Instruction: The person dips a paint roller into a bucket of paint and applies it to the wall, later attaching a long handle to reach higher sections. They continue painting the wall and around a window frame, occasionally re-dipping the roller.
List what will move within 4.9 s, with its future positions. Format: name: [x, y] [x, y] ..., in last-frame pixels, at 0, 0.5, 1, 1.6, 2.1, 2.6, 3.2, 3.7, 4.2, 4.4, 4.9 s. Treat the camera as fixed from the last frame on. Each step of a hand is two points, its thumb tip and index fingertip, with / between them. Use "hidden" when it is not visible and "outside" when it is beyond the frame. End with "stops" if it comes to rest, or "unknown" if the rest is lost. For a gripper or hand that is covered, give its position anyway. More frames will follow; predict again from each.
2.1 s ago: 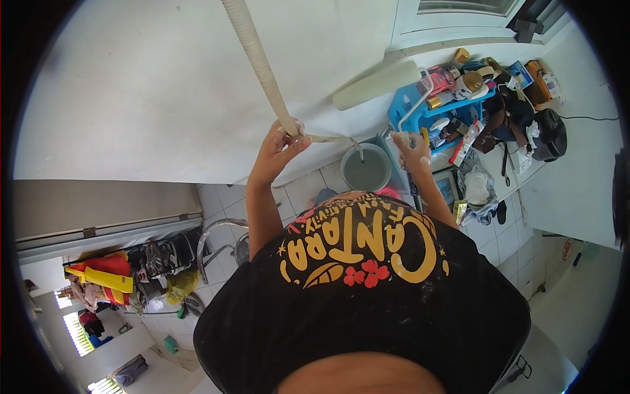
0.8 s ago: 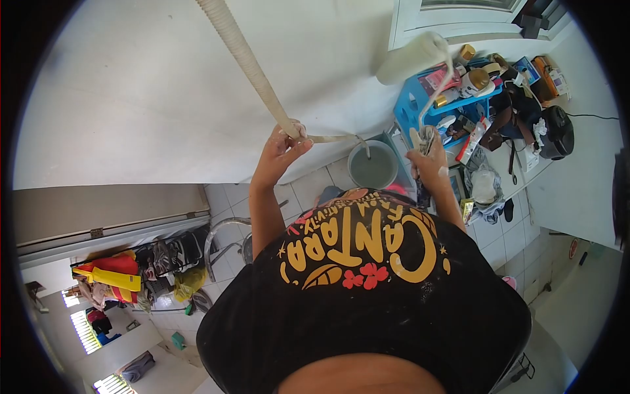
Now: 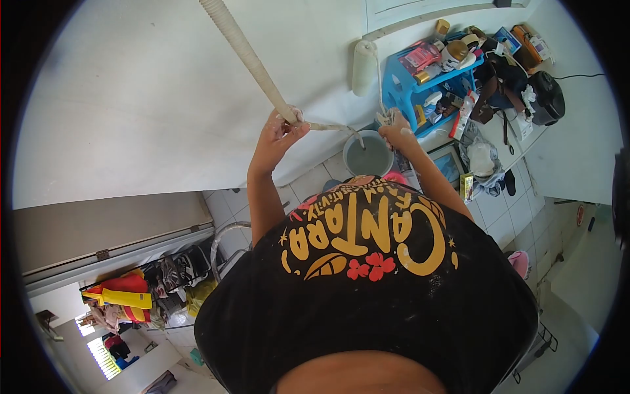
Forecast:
paint roller: [364, 68] [354, 48] [342, 73] [378, 61] [353, 71] [319, 90] [324, 91] [437, 46] [313, 103] [284, 126] [247, 145]
beige corrugated drain hose: [263, 79] [274, 88] [283, 78] [267, 81] [260, 78] [271, 79] [281, 79] [341, 56] stops
left hand: [307, 127]/[301, 119] [313, 138]/[302, 129] [321, 133]/[310, 126] [312, 135]/[302, 124] [309, 130]/[299, 121] [313, 132]/[303, 119] [323, 135]/[312, 120] [333, 125]/[313, 91] [303, 185]/[305, 171] [298, 198]/[300, 195] [291, 175]/[304, 183]
right hand: [382, 130]/[389, 113] [384, 119]/[387, 104] [372, 135]/[377, 119] [382, 118]/[389, 110] [363, 135]/[373, 122] [355, 147]/[363, 127] [368, 144]/[374, 130] [446, 145]/[447, 121] [347, 182]/[348, 153] [325, 186]/[326, 168] [283, 190]/[289, 186]

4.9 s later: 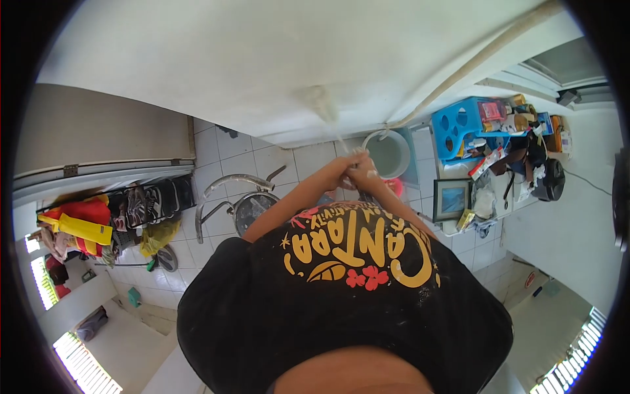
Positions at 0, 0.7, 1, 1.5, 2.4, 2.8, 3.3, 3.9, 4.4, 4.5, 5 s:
paint roller: [321, 103] [355, 100] [381, 98] [426, 101] [304, 105] [325, 102] [409, 98] [428, 99] [374, 100] [365, 101] [293, 110]
left hand: [364, 158]/[363, 169] [389, 152]/[384, 158] [412, 151]/[404, 159] [435, 152]/[427, 156] [348, 149]/[342, 157] [370, 143]/[364, 153] [431, 149]/[418, 156] [438, 151]/[428, 155] [388, 156]/[379, 161] [380, 156]/[372, 162] [340, 145]/[339, 154]
right hand: [343, 167]/[347, 165] [364, 164]/[367, 165] [384, 157]/[387, 157] [411, 152]/[412, 154] [324, 165]/[327, 162] [346, 160]/[350, 154] [405, 156]/[407, 154] [409, 148]/[407, 150] [359, 154]/[359, 158] [352, 156]/[352, 160] [321, 165]/[325, 164]

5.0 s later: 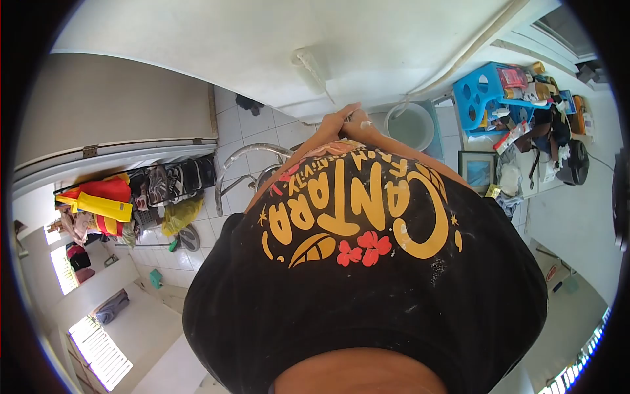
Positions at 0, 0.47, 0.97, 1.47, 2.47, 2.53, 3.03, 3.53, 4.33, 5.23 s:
paint roller: [309, 71] [373, 59] [464, 62] [443, 61] [260, 90] [261, 90] [370, 64] [400, 62] [333, 69] [248, 95]
left hand: [357, 103]/[357, 115] [419, 102]/[407, 113] [481, 113]/[472, 120] [467, 112]/[458, 119] [308, 103]/[314, 118] [309, 103]/[315, 118] [411, 108]/[404, 118] [431, 110]/[424, 115] [348, 118]/[346, 122] [289, 119]/[294, 128]
right hand: [339, 124]/[343, 125] [400, 115]/[402, 114] [458, 113]/[456, 118] [439, 113]/[437, 114] [298, 127]/[303, 126] [299, 126]/[305, 125] [386, 120]/[390, 121] [404, 118]/[410, 115] [312, 127]/[320, 126] [276, 139]/[285, 140]

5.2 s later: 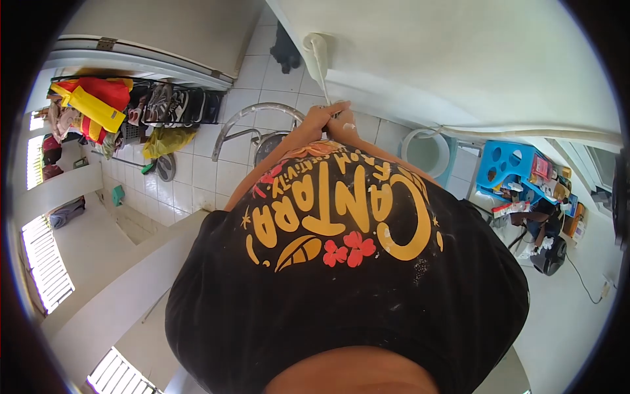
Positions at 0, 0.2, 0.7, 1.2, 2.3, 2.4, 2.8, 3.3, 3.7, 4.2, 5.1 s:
paint roller: [315, 57] [360, 65] [466, 105] [461, 104] [370, 56] [386, 60] [471, 107] [514, 98] hidden hidden [516, 24]
left hand: [347, 103]/[344, 113] [384, 118]/[375, 126] [458, 160]/[451, 161] [450, 151]/[441, 158] [353, 112]/[355, 120] [344, 111]/[348, 118] [324, 111]/[331, 117] [336, 112]/[340, 118] [339, 111]/[342, 117] [365, 111]/[362, 113] [456, 149]/[454, 140]
right hand: [322, 116]/[328, 120] [349, 115]/[354, 120] [406, 147]/[407, 151] [433, 147]/[434, 150] [390, 127]/[391, 112] [403, 132]/[404, 117] [457, 166]/[461, 154] [492, 187]/[497, 163] [558, 240]/[584, 203] [564, 191]/[598, 191] [486, 122]/[511, 98]

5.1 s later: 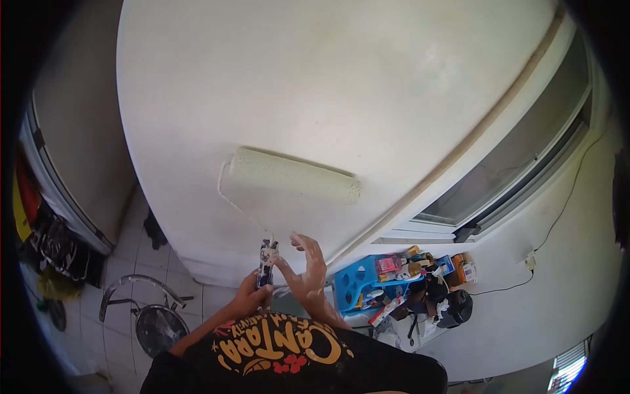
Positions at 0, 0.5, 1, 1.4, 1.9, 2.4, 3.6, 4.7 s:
paint roller: [295, 176] [374, 17] hidden outside [361, 167] hidden [345, 192] [313, 299]
left hand: [271, 286]/[270, 281] [304, 198]/[305, 205] [420, 8]/[418, 42] [330, 132]/[375, 150] [153, 294]/[145, 298] [166, 272]/[166, 277] [169, 285]/[170, 288] [197, 293]/[196, 298]
right hand: [274, 259]/[290, 234] [276, 177]/[288, 172] outside [360, 73]/[426, 46] [328, 237]/[347, 232] outside [309, 258]/[321, 263] [293, 338]/[301, 338]

